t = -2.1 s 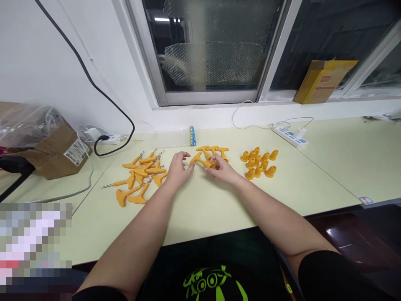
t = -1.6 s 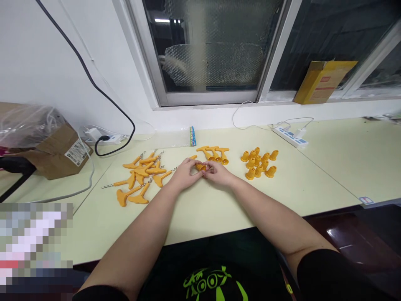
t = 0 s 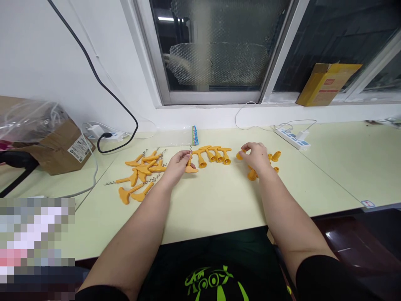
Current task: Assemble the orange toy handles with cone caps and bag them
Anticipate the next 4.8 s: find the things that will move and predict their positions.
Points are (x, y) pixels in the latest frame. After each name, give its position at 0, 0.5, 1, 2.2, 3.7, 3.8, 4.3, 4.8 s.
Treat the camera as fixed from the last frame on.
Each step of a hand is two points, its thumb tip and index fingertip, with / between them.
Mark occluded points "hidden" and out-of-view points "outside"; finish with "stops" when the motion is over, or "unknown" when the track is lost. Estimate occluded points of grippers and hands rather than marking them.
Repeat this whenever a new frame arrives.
orange corkscrew handle: (190, 167) (192, 166) (192, 165) (192, 162) (191, 156) stops
orange cone cap: (241, 156) (225, 159) (218, 160) (212, 166) (190, 165) (190, 165) (173, 160) (179, 164)
left hand: (192, 154)/(191, 153) (199, 165)/(197, 157) (201, 164)/(197, 155) (207, 164)/(193, 160) (198, 169)/(192, 158) (198, 168)/(192, 158) (166, 174)/(168, 164) (178, 170)/(181, 165)
right hand: (240, 152)/(241, 151) (219, 159)/(221, 157) (216, 165)/(216, 158) (212, 167)/(213, 163) (219, 166)/(218, 165) (222, 164)/(221, 163) (252, 156)/(253, 156) (247, 168)/(252, 164)

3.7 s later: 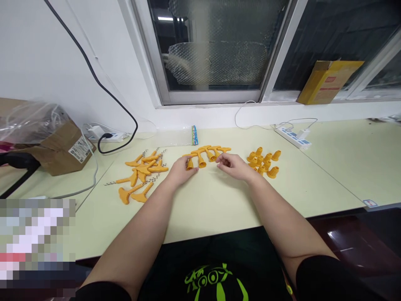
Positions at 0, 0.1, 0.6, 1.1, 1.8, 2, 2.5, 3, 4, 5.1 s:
orange cone cap: (190, 165) (190, 165) (172, 160) (178, 164) (185, 164) (189, 164) stops
orange corkscrew handle: hidden hidden hidden hidden hidden hidden (158, 164) (167, 150) (193, 166) (194, 164)
orange cone cap: hidden hidden (252, 159) (252, 162) (239, 171) (238, 170) (231, 166) (229, 156) (214, 161) (215, 169)
left hand: (197, 169)/(192, 158) (197, 168)/(191, 158) (166, 174)/(168, 164) (178, 170)/(181, 165) (187, 168)/(191, 163) (187, 166)/(193, 160) (162, 175)/(165, 166) (163, 146)/(167, 148) (204, 161)/(197, 161) (209, 170)/(197, 165)
right hand: (219, 166)/(218, 165) (221, 163)/(220, 163) (252, 155)/(253, 155) (247, 167)/(252, 163) (244, 176)/(239, 171) (242, 176)/(238, 171) (234, 170)/(230, 165) (228, 160)/(230, 150) (214, 167)/(213, 162) (211, 163)/(213, 167)

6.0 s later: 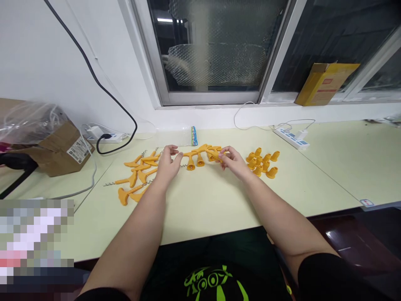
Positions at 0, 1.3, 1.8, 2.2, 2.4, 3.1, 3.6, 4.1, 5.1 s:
orange corkscrew handle: (210, 153) (224, 151) hidden hidden hidden hidden hidden hidden hidden
orange cone cap: (219, 158) (229, 160) stops
orange corkscrew handle: hidden (178, 157) (185, 160) (189, 161) (189, 162) (193, 163) (193, 163) (189, 161) (188, 160)
orange cone cap: hidden (252, 158) (233, 155) (224, 155) (221, 159) (215, 163) (214, 165) (210, 166) (205, 167)
left hand: (181, 154)/(179, 149) (187, 152)/(182, 149) (194, 153)/(190, 156) (196, 155)/(192, 160) (197, 155)/(192, 160) (207, 164)/(198, 163) (208, 166)/(196, 163) (205, 165)/(193, 162) (200, 158)/(190, 157)
right hand: (218, 154)/(222, 155) (252, 160)/(255, 157) (237, 155)/(240, 150) (222, 160)/(222, 155) (220, 162)/(219, 157) (214, 168)/(215, 161) (213, 162)/(212, 162) (212, 162)/(211, 165) (209, 165)/(209, 165)

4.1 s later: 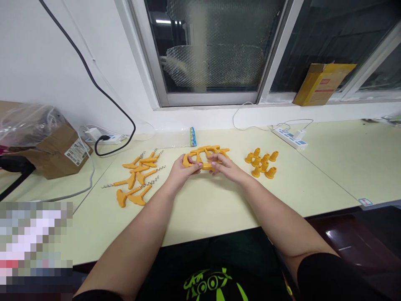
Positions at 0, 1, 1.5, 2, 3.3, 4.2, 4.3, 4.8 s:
orange corkscrew handle: (188, 162) (187, 161) (195, 151) (197, 151) hidden hidden hidden hidden
orange cone cap: (209, 166) (204, 168) (206, 158) (202, 158) hidden hidden hidden hidden
orange corkscrew handle: (142, 177) (142, 177) (142, 177) (150, 172) (179, 160) (189, 159) stops
orange cone cap: hidden hidden hidden hidden (245, 157) (215, 156) (214, 159) (210, 162)
left hand: (204, 165)/(192, 163) (199, 159)/(189, 158) (174, 161)/(170, 156) (162, 174)/(162, 169) (187, 164)/(185, 152) (193, 157)/(190, 151) (195, 157)/(192, 152) (202, 160)/(192, 154)
right hand: (211, 163)/(210, 165) (208, 166)/(208, 166) (205, 162)/(201, 156) (199, 160)/(196, 156) (248, 157)/(248, 154) (215, 162)/(215, 155) (213, 163)/(212, 157) (207, 167)/(208, 161)

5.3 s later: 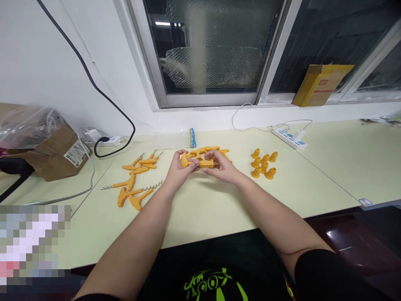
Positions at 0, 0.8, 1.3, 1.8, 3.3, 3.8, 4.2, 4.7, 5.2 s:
orange corkscrew handle: (186, 161) (185, 161) (189, 159) (202, 148) hidden hidden hidden hidden hidden
orange cone cap: (207, 164) (203, 164) (204, 164) (210, 152) hidden hidden hidden hidden hidden
orange corkscrew handle: (136, 201) (136, 201) (136, 201) (136, 201) (144, 186) (181, 151) (183, 164) (187, 165) (190, 170)
orange cone cap: hidden hidden hidden hidden (256, 166) (230, 156) (220, 159) (220, 157) (213, 165)
left hand: (199, 162)/(188, 154) (197, 159)/(191, 156) (186, 153)/(187, 158) (178, 164)/(175, 161) (149, 183)/(149, 180) (187, 152)/(185, 145) (191, 160)/(188, 158) (194, 162)/(194, 159) (199, 164)/(196, 165)
right hand: (204, 168)/(205, 161) (206, 166)/(205, 163) (210, 168)/(208, 163) (209, 151)/(209, 150) (256, 171)/(255, 168) (225, 152)/(225, 149) (218, 161)/(217, 158) (219, 162)/(222, 155) (213, 169)/(214, 163)

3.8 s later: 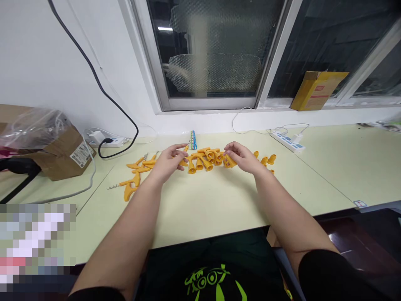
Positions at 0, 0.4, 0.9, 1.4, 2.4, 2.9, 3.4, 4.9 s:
orange corkscrew handle: (185, 153) (186, 165) (189, 166) (192, 171) (193, 167) (189, 165) stops
orange cone cap: (230, 159) (221, 161) (221, 159) (214, 167) (213, 171) (208, 170) stops
left hand: (189, 155)/(187, 148) (193, 162)/(190, 160) (196, 164)/(195, 161) (200, 166)/(197, 167) (207, 172)/(194, 167) (203, 165)/(192, 166) (203, 165)/(193, 166) (200, 162)/(192, 165)
right hand: (226, 154)/(225, 152) (218, 163)/(218, 160) (220, 164)/(222, 157) (214, 171)/(214, 165) (215, 158)/(213, 171) (211, 162)/(211, 169) (212, 161)/(211, 168) (207, 176)/(208, 164)

